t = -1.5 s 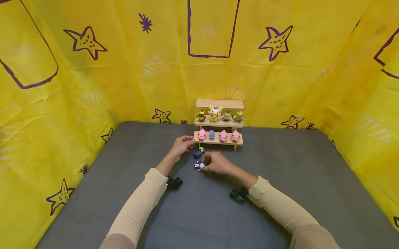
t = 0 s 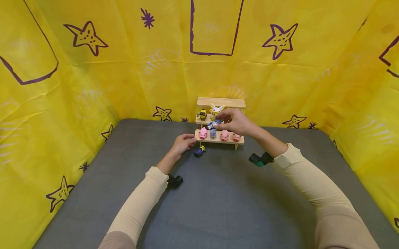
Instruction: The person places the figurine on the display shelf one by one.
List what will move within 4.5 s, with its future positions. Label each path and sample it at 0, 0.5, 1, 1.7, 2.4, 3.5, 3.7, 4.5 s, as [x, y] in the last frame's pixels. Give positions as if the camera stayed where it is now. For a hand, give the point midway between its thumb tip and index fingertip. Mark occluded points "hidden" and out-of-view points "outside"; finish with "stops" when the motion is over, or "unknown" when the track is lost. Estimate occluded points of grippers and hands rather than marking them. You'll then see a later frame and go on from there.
white and blue figurine with dark ears: [214, 124] [219, 105] [219, 95] [217, 96] stops
right hand: [214, 124] [218, 104] [216, 94] [214, 94] [212, 95] [203, 117] [201, 132] [199, 153]

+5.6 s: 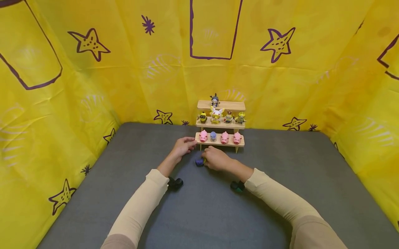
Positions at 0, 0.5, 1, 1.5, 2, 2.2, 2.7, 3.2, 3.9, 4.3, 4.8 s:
blue and yellow figurine: [201, 162] [202, 164] [205, 165] [204, 165] [205, 157] [206, 153] [214, 140] [218, 135] [227, 123] [232, 109] [235, 101]
right hand: [202, 163] [202, 164] [201, 167] [201, 167] [201, 157] [203, 152] [210, 140] [215, 135] [225, 122] [230, 108] [233, 98]

